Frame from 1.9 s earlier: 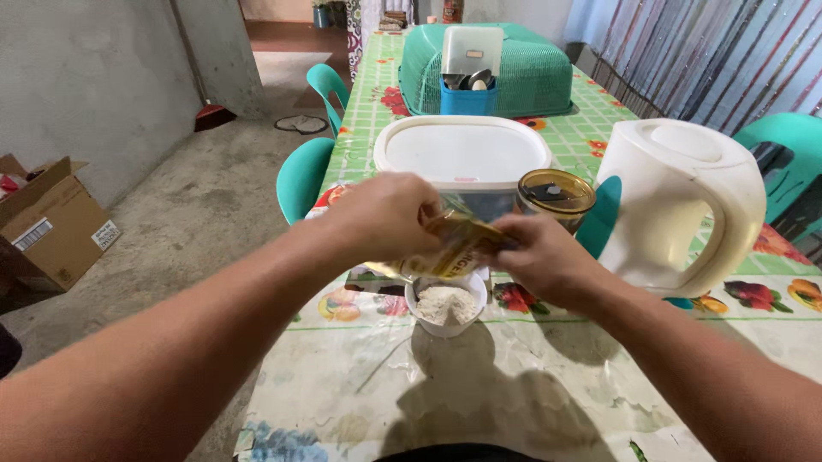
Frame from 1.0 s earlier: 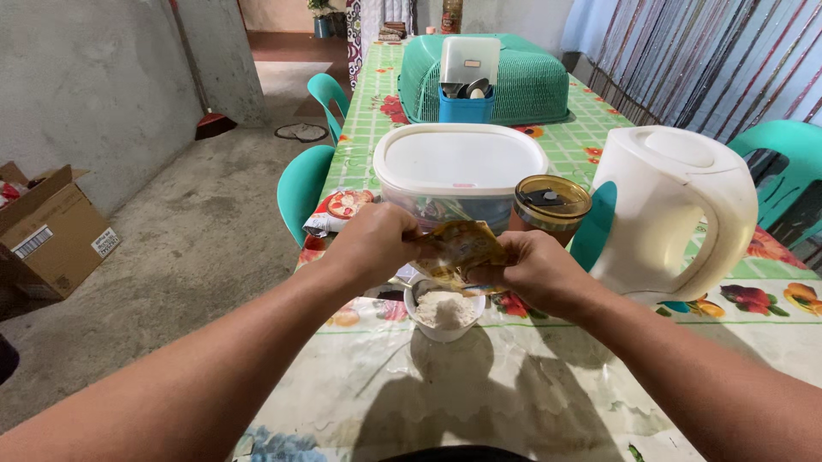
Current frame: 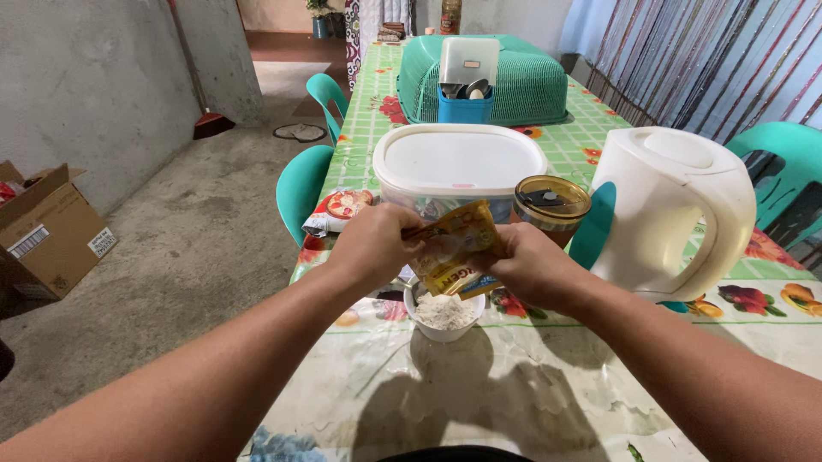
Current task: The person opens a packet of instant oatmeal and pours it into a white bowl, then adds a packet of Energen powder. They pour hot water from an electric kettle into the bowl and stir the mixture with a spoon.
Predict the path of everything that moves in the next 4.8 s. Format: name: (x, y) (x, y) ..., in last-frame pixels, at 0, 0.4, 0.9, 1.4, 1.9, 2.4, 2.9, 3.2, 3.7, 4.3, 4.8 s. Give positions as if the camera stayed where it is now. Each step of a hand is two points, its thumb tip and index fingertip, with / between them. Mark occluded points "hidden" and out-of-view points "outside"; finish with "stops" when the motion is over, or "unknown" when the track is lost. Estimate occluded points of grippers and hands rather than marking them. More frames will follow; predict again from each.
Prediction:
yellow Energen packet: (456, 249) (453, 252) (457, 260) (451, 256) (454, 257) (452, 254) (452, 257) (453, 256) (453, 253) (344, 157) (312, 308)
left hand: (428, 248)/(426, 234) (423, 247)/(426, 231) (432, 253)/(430, 229) (429, 247)/(426, 233) (428, 245)/(429, 233) (416, 238)/(426, 224) (426, 246)/(429, 229) (421, 239)/(428, 224) (425, 240)/(426, 230) (325, 183)/(339, 194) (290, 325)/(284, 324)
right hand: (466, 263)/(456, 258) (461, 268)/(459, 260) (468, 267)/(456, 263) (454, 265)/(465, 269) (461, 266)/(461, 260) (458, 262)/(453, 259) (457, 261)/(460, 260) (460, 258)/(460, 256) (455, 258)/(456, 254) (493, 244)/(495, 233) (640, 288)/(632, 286)

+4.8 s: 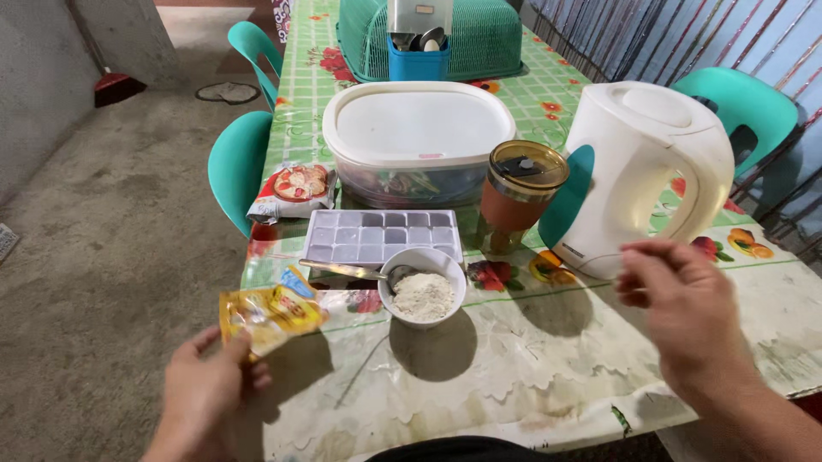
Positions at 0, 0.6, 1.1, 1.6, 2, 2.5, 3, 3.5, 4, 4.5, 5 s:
yellow Energen packet: (272, 314) (339, 370) stops
white and teal electric kettle: (638, 182) (638, 182) (646, 205) (662, 266) (611, 293) (589, 279) (584, 276) (598, 276) (599, 276) (598, 272) (591, 245)
left hand: (248, 330)/(240, 328) (301, 334)/(296, 343) (360, 284)/(348, 270) (347, 266)/(348, 256) stops
right hand: (625, 255)/(615, 252) (722, 203)/(748, 189) (692, 206)/(709, 192) (777, 224)/(758, 196) (674, 228)/(657, 209) (621, 210)/(604, 193) (613, 216)/(595, 191) (618, 207)/(607, 186) (620, 207)/(605, 189) (631, 208)/(617, 187) (705, 200)/(670, 175)

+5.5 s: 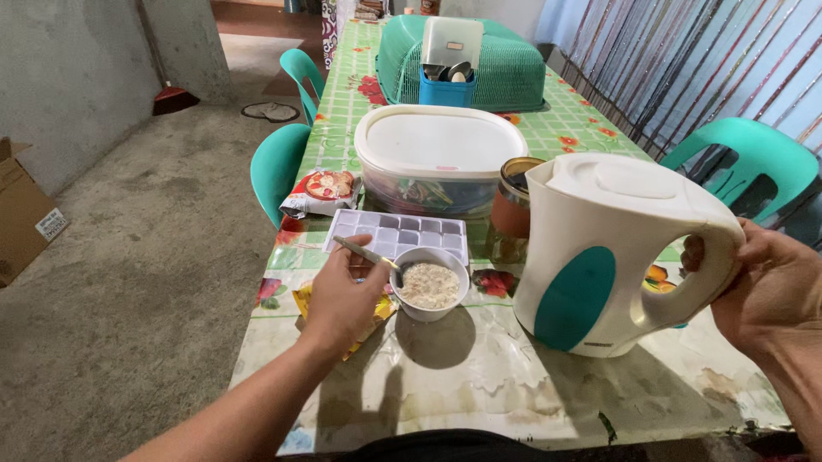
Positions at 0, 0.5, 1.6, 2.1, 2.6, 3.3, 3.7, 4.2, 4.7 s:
metal spoon: (372, 257) (391, 256) (464, 244) (479, 265) (447, 289) (466, 279) (440, 290) (442, 286) (453, 280)
left hand: (386, 266)/(367, 239) (383, 248)/(392, 238) (445, 327)/(395, 223) (440, 328)/(391, 226) (438, 332)/(390, 225) (433, 338)/(396, 222) stops
right hand: (733, 245)/(693, 223) (701, 154)/(671, 142) (471, 240)/(468, 241) (493, 239)/(479, 264) (454, 292)/(451, 289) (476, 262)/(470, 280) (456, 286)/(455, 290) (462, 289)/(453, 280) (458, 269)/(457, 278)

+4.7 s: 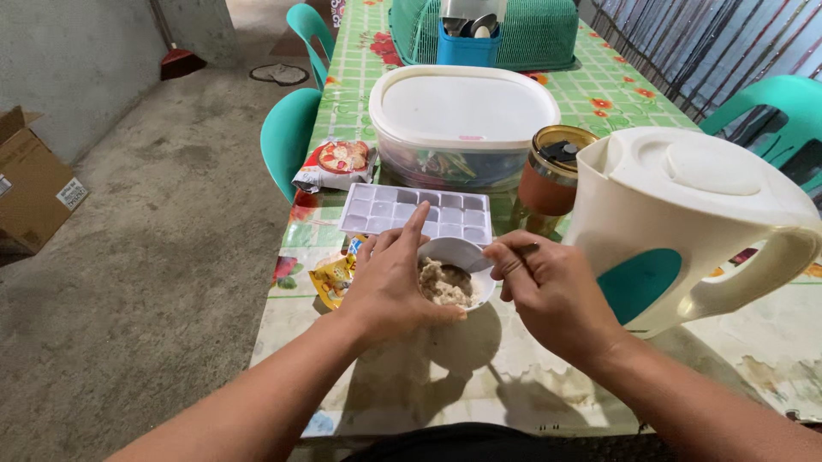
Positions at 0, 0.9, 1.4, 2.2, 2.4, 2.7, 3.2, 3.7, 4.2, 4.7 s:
metal spoon: (483, 263) (479, 269) (510, 269) (477, 291) (483, 268) (488, 263) (498, 270) (487, 253) (482, 270) (486, 265)
right hand: (490, 251)/(488, 260) (498, 273)/(491, 263) (530, 249)/(513, 266) (495, 300)/(490, 293) (513, 268)/(499, 262) (496, 250)/(499, 261) (533, 239)/(521, 259) (499, 239)/(500, 256) (502, 281)/(496, 269) (515, 263)/(503, 263)

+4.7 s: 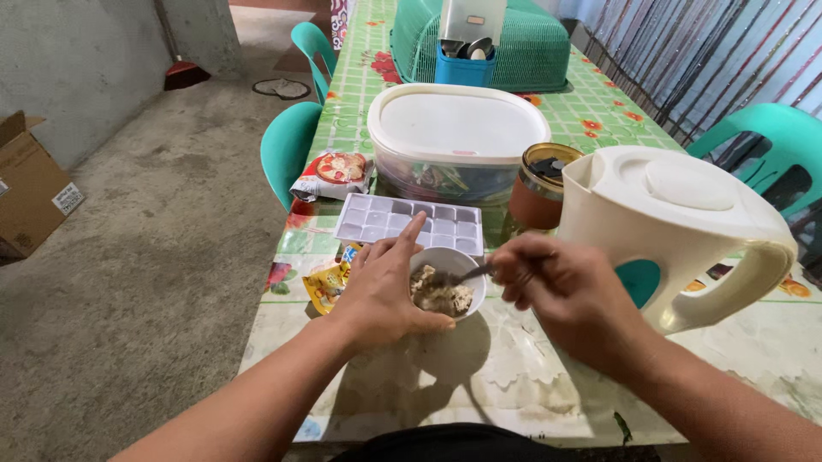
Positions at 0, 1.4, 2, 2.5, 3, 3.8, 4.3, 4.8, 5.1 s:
white and teal electric kettle: (660, 246) (660, 246) (660, 246) (660, 246) (660, 246) (634, 242) (597, 239) (588, 239) (586, 235)
metal spoon: (475, 273) (468, 290) (482, 284) (466, 294) (490, 296) stops
right hand: (503, 271)/(492, 271) (490, 293)/(481, 288) (497, 282)/(494, 282) (487, 297)/(478, 289) (643, 224)/(624, 218) (745, 170)/(719, 198) (670, 139)/(657, 170) (618, 147)/(613, 165) (610, 139)/(611, 168)

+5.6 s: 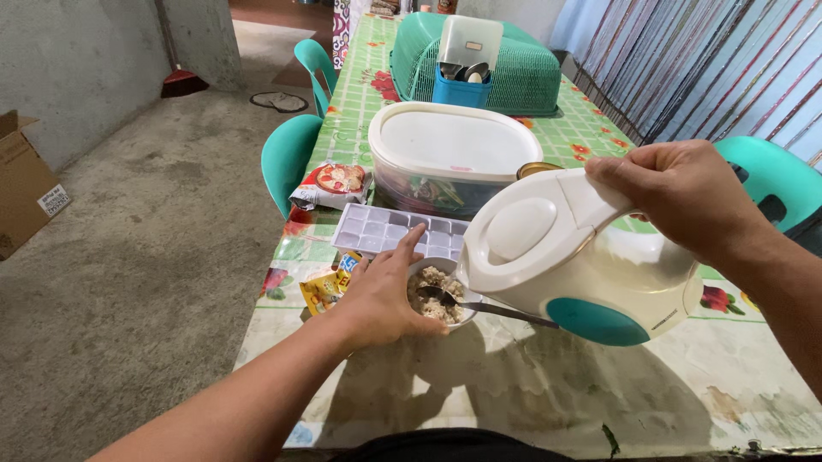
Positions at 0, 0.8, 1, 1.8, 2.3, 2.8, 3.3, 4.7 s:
white and teal electric kettle: (582, 253) (600, 255) (628, 266) (643, 265) stops
metal spoon: (485, 307) (485, 307) (485, 307) (485, 307) (471, 305) (478, 288) (467, 299) (481, 295)
right hand: (595, 167)/(601, 194) (688, 169)/(676, 197) (733, 204)/(703, 231) (511, 341)/(495, 289) (492, 305)/(475, 300) (489, 282)/(482, 286) (482, 308)/(477, 302) (502, 280)/(487, 291)

